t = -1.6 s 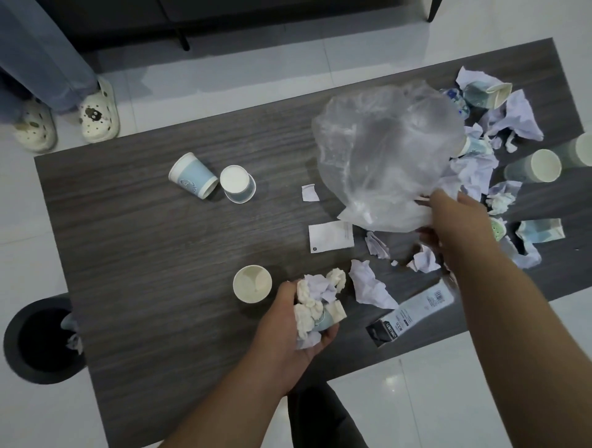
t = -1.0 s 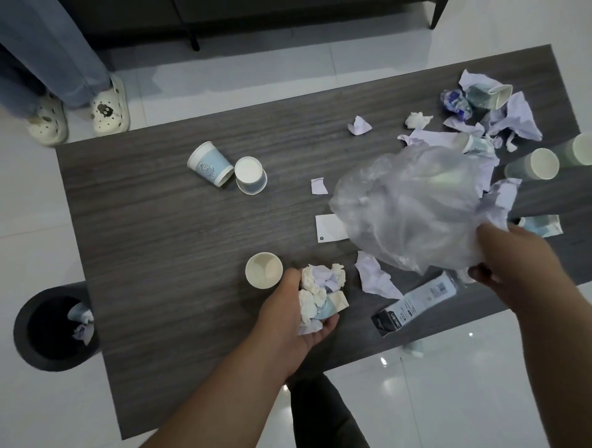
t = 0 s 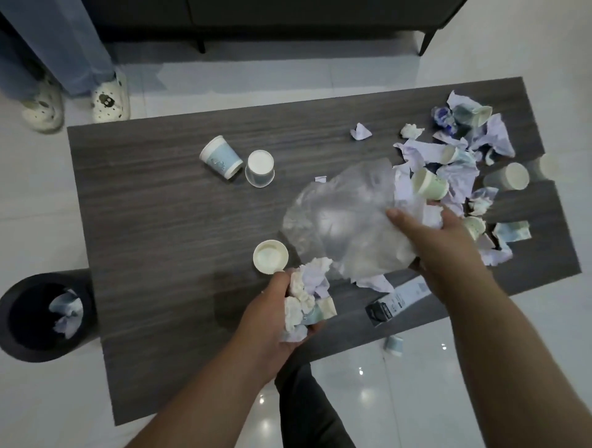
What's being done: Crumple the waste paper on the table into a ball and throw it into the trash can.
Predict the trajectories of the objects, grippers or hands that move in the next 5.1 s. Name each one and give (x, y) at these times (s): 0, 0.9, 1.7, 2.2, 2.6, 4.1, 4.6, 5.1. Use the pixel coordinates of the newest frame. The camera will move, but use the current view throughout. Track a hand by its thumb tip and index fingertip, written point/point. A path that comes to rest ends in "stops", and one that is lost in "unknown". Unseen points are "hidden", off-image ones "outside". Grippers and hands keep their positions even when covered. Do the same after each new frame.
wad of crumpled waste paper: (308, 297) (418, 245) (410, 204) (428, 229) (271, 282) (5, 320) outside outside
clear plastic bag: (347, 222) (362, 197) (373, 218) (378, 217) (392, 221) stops
creased white paper sheet: (421, 217) (437, 273) (455, 284) (464, 259) (249, 266) hidden hidden hidden
left hand: (303, 272)/(319, 274) (373, 223)/(395, 235) (362, 184)/(368, 196) (370, 218)/(362, 244) (266, 267)/(270, 269) (11, 301)/(29, 305) (28, 308)/(45, 300) unknown
right hand: (383, 209)/(403, 201) (411, 254)/(413, 247) (432, 262)/(428, 263) (494, 208)/(494, 227) (287, 238)/(273, 223) (138, 310)/(121, 309) (173, 325)/(166, 308) unknown

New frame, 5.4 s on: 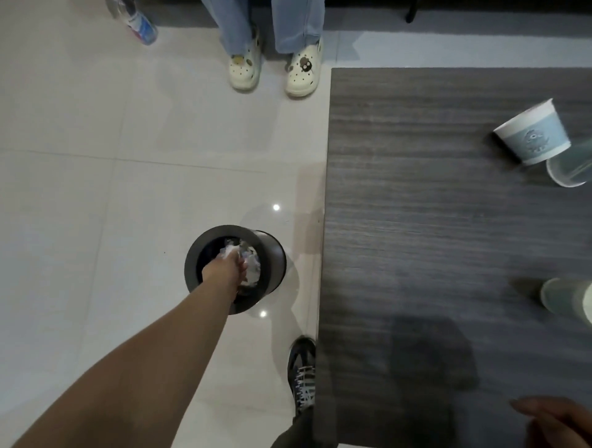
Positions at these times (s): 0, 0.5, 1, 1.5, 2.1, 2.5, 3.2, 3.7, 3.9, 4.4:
blue paper cup with logo: (534, 133) (534, 133) (544, 122) (524, 211) outside (552, 285) (563, 317) (578, 329) (589, 334) (228, 282)
blue and white paper cup: (569, 298) (569, 298) outside outside outside (564, 269) (572, 299) (585, 309) outside (225, 275)
white paper card: outside outside outside outside outside outside outside outside outside (575, 347)

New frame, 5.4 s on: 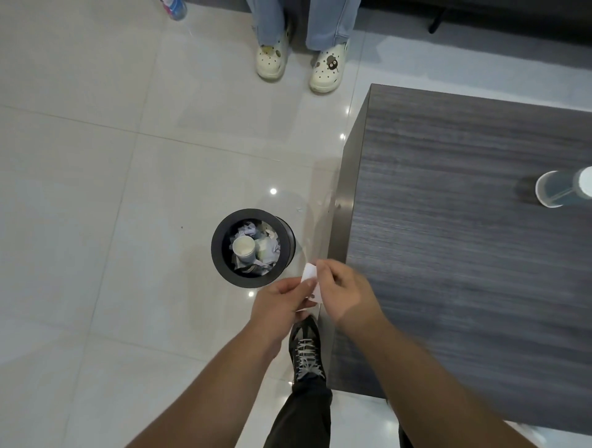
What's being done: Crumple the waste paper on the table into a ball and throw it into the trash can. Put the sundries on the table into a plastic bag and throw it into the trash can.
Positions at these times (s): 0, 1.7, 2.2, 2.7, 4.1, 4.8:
dented blue paper cup: hidden outside (577, 441) (556, 428) (511, 348) (541, 342)
left hand: (313, 280)/(314, 283) outside unknown
right hand: (321, 262)/(306, 263) outside (575, 435)/(578, 440) (564, 421)/(559, 424) outside outside

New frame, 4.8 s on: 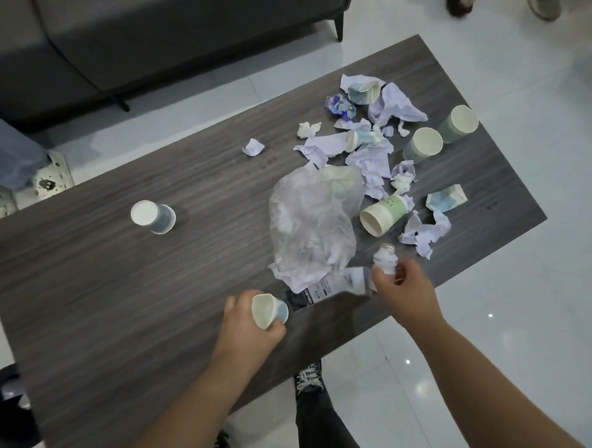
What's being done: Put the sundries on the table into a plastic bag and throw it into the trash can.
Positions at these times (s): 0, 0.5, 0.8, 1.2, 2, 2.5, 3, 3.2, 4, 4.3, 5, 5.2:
clear plastic bag: (313, 224) (313, 224) (313, 224) (309, 213) (249, 281) (239, 311) (215, 332) (218, 328) (213, 333) (188, 349) (207, 328) (210, 322)
dented blue paper cup: (269, 311) (192, 288) (189, 287) (189, 287) (189, 287) (189, 287) (189, 287) (189, 287) (189, 287) (189, 287) (196, 351) (215, 332)
small white plastic bottle: (386, 261) (368, 255) (355, 260) (337, 273) (222, 244) (108, 342) (108, 342) (108, 342) hidden hidden hidden hidden
flat black and white wrapper: (328, 287) (343, 261) (334, 265) (319, 285) (197, 254) (114, 346) (114, 346) (114, 346) (114, 346) (114, 346) (198, 310) (213, 299)
crumpled white paper: (294, 275) (294, 275) (294, 275) (294, 275) (294, 275) (294, 275) (303, 283) (309, 283) (202, 330) (184, 334) (189, 326) (191, 323)
left hand: (277, 323)/(266, 296) (201, 305)/(178, 273) (220, 291)/(188, 254) (299, 230)/(286, 210) (221, 324)/(220, 317) (192, 336)/(193, 327) (165, 349)/(165, 338) (168, 342)/(169, 333) (161, 368)/(166, 356) (144, 323)/(111, 303) (188, 365)/(183, 328) (229, 337)/(216, 309)
right hand: (374, 269)/(385, 267) (371, 250)/(367, 246) (362, 254)/(354, 248) (342, 267)/(337, 263) (253, 247)/(270, 212) (296, 279)/(290, 268) (289, 288)/(316, 235) (306, 284)/(317, 266) (193, 319)/(226, 297) (195, 340)/(202, 311) (246, 335)/(242, 333) (256, 326)/(252, 332)

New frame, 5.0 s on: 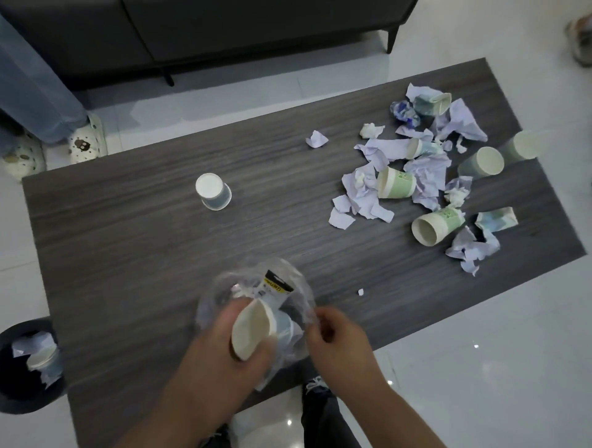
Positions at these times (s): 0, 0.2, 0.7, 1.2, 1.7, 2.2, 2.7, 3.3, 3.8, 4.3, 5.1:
clear plastic bag: (264, 309) (272, 303) (299, 297) (293, 300) (286, 299) (285, 308) (281, 304) (282, 305) (283, 307) (281, 307) (287, 313)
dented blue paper cup: (259, 330) (273, 315) (300, 282) stops
flat black and white wrapper: (272, 288) (284, 280) (309, 264) (309, 264) (309, 264) hidden hidden hidden hidden hidden hidden
crumpled white paper: (257, 304) (260, 301) (268, 295) (268, 295) (268, 295) hidden hidden hidden hidden hidden hidden
large crumpled white paper: (364, 193) (364, 193) (364, 193) (358, 186) (334, 233) (270, 296) stops
pair of white paper scraps: (341, 213) (341, 213) (341, 213) (341, 213) (341, 213) (341, 213) (341, 213) (369, 232) (384, 246) (287, 281) hidden
left hand: (269, 341)/(260, 303) (290, 321)/(277, 292) (272, 298)/(257, 262) (250, 300)/(222, 278) (237, 293)/(229, 277) (258, 316)/(262, 298) (224, 312)/(232, 310) (223, 313)/(230, 307) (227, 313)/(232, 307) (233, 314)/(242, 308) (257, 329)/(236, 279)
right hand: (307, 322)/(304, 320) (320, 314)/(316, 319) (353, 236)/(348, 227) (338, 217)/(350, 186) (326, 223)/(325, 209) (262, 301)/(273, 282) (352, 238)/(357, 227) (361, 235)/(379, 238) (380, 249)/(387, 249) (281, 287)/(277, 266) (365, 297)/(368, 296)

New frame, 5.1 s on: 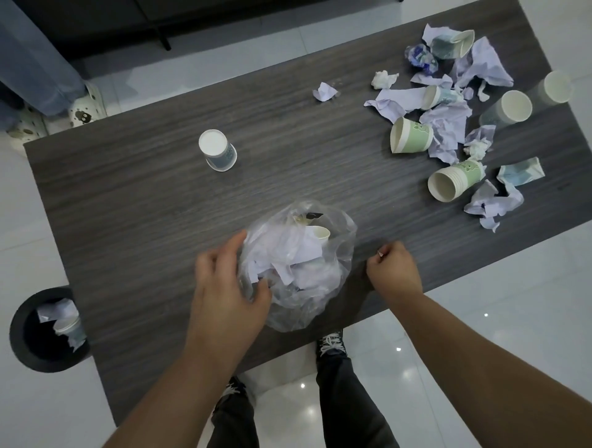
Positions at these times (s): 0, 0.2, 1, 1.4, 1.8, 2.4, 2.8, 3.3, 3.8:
clear plastic bag: (299, 265) (301, 265) (255, 275) (204, 267) (195, 272) (44, 331) outside (66, 319) (20, 332)
dented blue paper cup: (318, 235) (318, 235) (318, 235) (209, 224) hidden hidden hidden hidden hidden
large crumpled white paper: (285, 249) (285, 249) (285, 249) (193, 252) hidden hidden hidden hidden hidden
left hand: (269, 284)/(244, 234) (260, 269)/(256, 225) (190, 254)/(213, 267) (182, 285)/(194, 260) (237, 298)/(189, 241) (42, 346)/(47, 338) outside (88, 314)/(92, 314) (46, 345)/(51, 337)
right hand: (377, 256)/(380, 255) (379, 245)/(380, 248) (276, 249)/(294, 271) (274, 249)/(288, 224) (222, 247)/(210, 265) (151, 276)/(156, 291) (127, 287)/(129, 295) (114, 304)/(118, 296) (137, 292)/(130, 296)

